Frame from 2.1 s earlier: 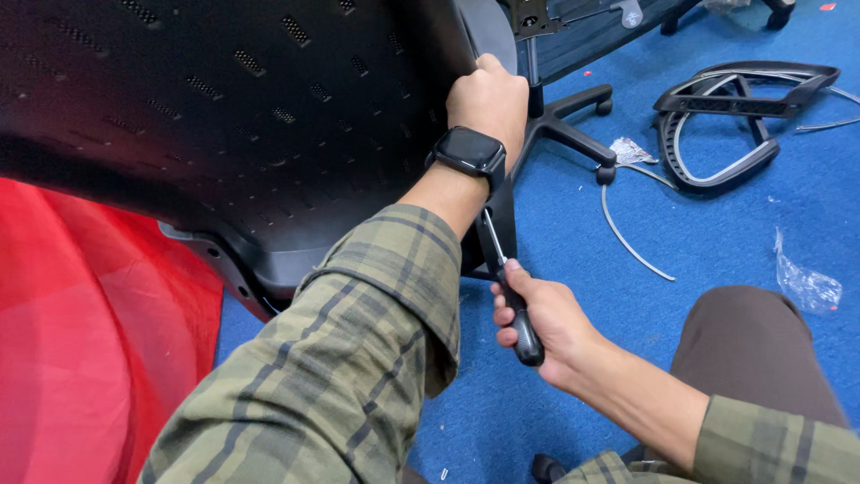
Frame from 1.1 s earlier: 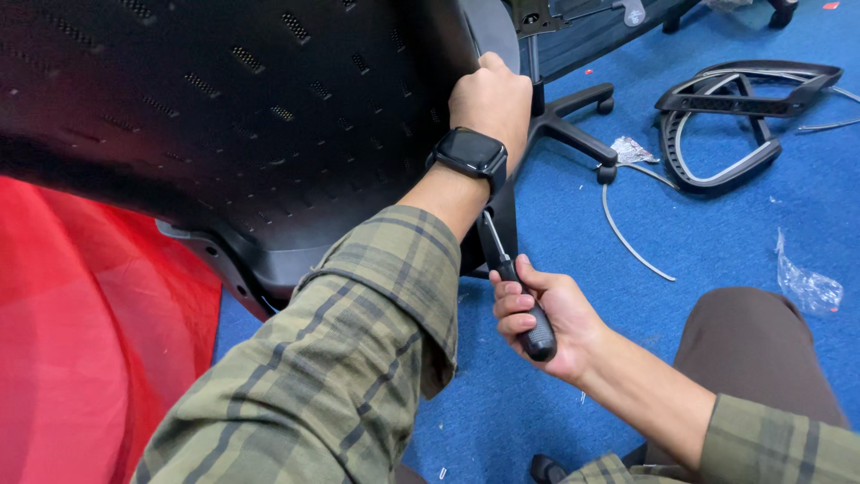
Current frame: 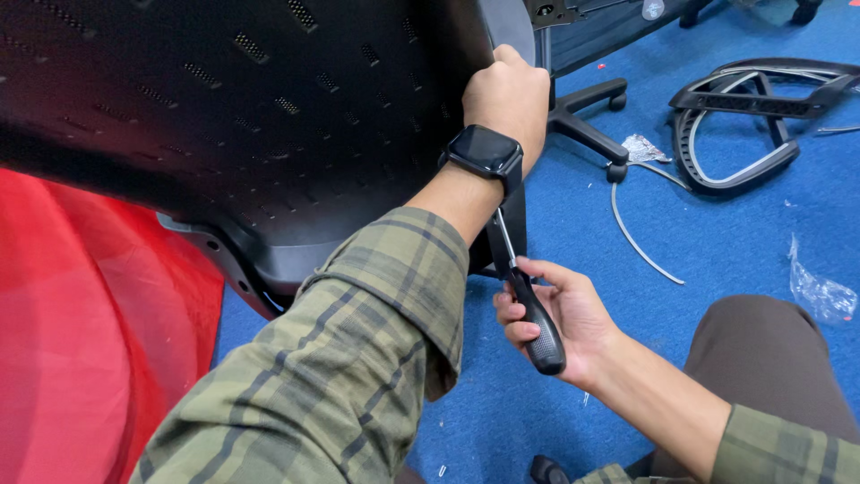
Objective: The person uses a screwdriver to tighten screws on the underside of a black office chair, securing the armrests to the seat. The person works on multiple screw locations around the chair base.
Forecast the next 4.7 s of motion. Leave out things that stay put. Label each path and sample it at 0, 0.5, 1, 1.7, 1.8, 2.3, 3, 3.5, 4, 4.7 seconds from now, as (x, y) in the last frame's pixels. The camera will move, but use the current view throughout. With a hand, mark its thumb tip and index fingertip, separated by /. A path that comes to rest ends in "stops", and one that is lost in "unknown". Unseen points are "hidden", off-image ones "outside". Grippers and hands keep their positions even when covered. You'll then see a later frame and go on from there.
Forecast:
black-handled screwdriver: (523, 292) (518, 295) (527, 287) (520, 295) (519, 295) (521, 294) (526, 297) (529, 300) (529, 301) (550, 298)
right hand: (523, 259)/(517, 286) (515, 270)/(504, 294) (525, 252)/(515, 278) (515, 269)/(510, 288) (516, 269)/(508, 289) (519, 271)/(509, 288) (517, 272)/(516, 291) (511, 280)/(518, 295) (513, 282)/(518, 298) (520, 282)/(533, 292)

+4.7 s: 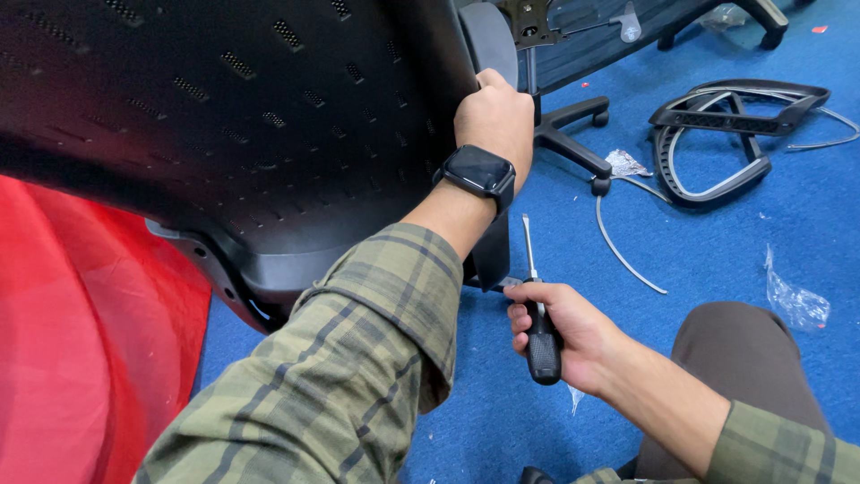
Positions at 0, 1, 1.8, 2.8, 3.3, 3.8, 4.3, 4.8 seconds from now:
black-handled screwdriver: (537, 304) (543, 305) (545, 305) (523, 192) (525, 183) (545, 177) (476, 241) (451, 267)
black office chair: (285, 156) (287, 157) (290, 158) (314, 161) (318, 157) (338, 156) (351, 165) (350, 169)
left hand: (502, 131)/(498, 118) (503, 136)/(498, 117) (500, 140)/(496, 114) (372, 224)/(366, 204) (385, 227)/(377, 222) (350, 249)/(320, 240) (425, 273)/(347, 246) (458, 290)/(381, 238)
right hand: (509, 289)/(521, 298) (514, 289)/(529, 298) (517, 289)/(528, 295) (468, 222)/(512, 209) (481, 202)/(517, 192) (511, 196)/(540, 185) (469, 260)/(473, 249) (450, 288)/(448, 278)

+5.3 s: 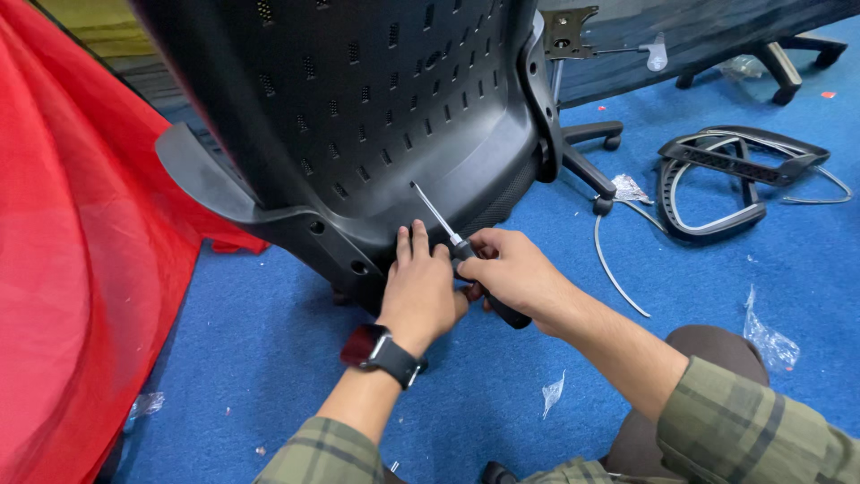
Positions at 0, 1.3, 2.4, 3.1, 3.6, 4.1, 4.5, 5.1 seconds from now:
black-handled screwdriver: (465, 253) (414, 328) (419, 310) (425, 305) (427, 308) (427, 308) (427, 310) (423, 321)
black office chair: (392, 145) (377, 160) (377, 152) (370, 151) (372, 148) (372, 148) (372, 150) (369, 156)
left hand: (469, 287)/(437, 247) (344, 274)/(310, 262) (372, 265)/(320, 268) (370, 259)/(314, 264) (370, 258)/(311, 263) (371, 259)/(309, 266) (370, 260)/(309, 264) (348, 269)/(342, 263)
right hand: (460, 267)/(455, 261) (409, 343)/(409, 344) (418, 327)/(418, 318) (429, 326)/(431, 323) (425, 326)/(432, 327) (424, 327)/(433, 329) (423, 330)/(431, 331) (421, 338)/(430, 347)

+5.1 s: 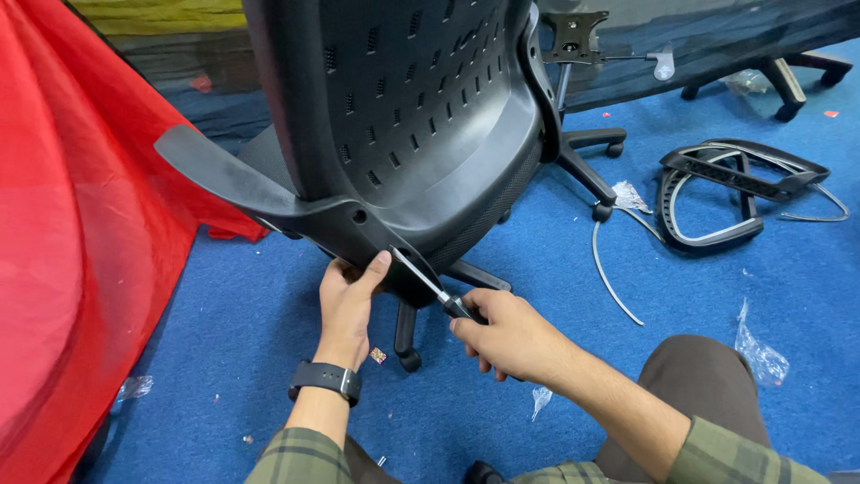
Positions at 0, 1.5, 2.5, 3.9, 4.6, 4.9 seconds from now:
black-handled screwdriver: (456, 309) (459, 312) (465, 300) (463, 289) stops
left hand: (381, 255)/(372, 250) (364, 246)/(367, 242) (358, 245)/(363, 242) stops
right hand: (454, 326)/(460, 336) (455, 304)/(454, 328) (474, 307)/(465, 312) (479, 317)/(485, 289) (475, 302)/(474, 307) (472, 286)/(475, 303)

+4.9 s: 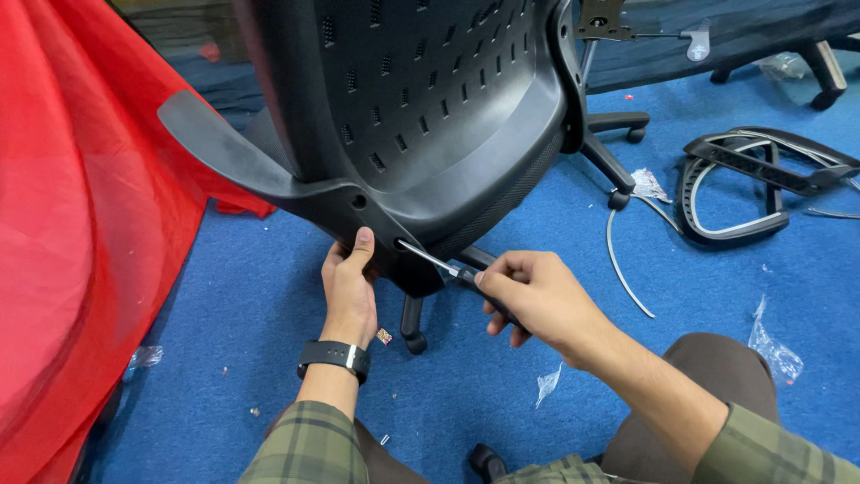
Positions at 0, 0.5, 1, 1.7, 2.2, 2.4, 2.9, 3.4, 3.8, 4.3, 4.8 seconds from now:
right hand: (482, 278)/(484, 295) (476, 279)/(478, 301) (472, 294)/(480, 276) (478, 294)/(486, 275) (482, 298)/(475, 277) (487, 273)/(482, 266) (487, 272)/(486, 287) (481, 279)/(485, 285) (486, 289)/(496, 270) (486, 292)/(488, 266) (490, 295)/(482, 273)

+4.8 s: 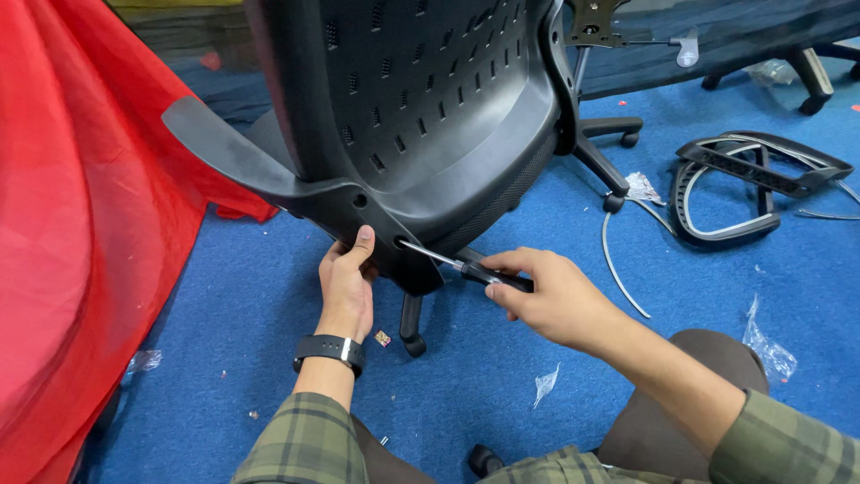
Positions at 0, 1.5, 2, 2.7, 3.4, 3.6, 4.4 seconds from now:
black-handled screwdriver: (476, 272) (469, 275) (471, 271) (473, 271) (471, 292) stops
right hand: (488, 291)/(480, 271) (480, 287)/(483, 280) (479, 286)/(483, 268) (480, 287)/(486, 271) (461, 283)/(471, 300) (476, 302)/(494, 296) (483, 300)/(497, 298)

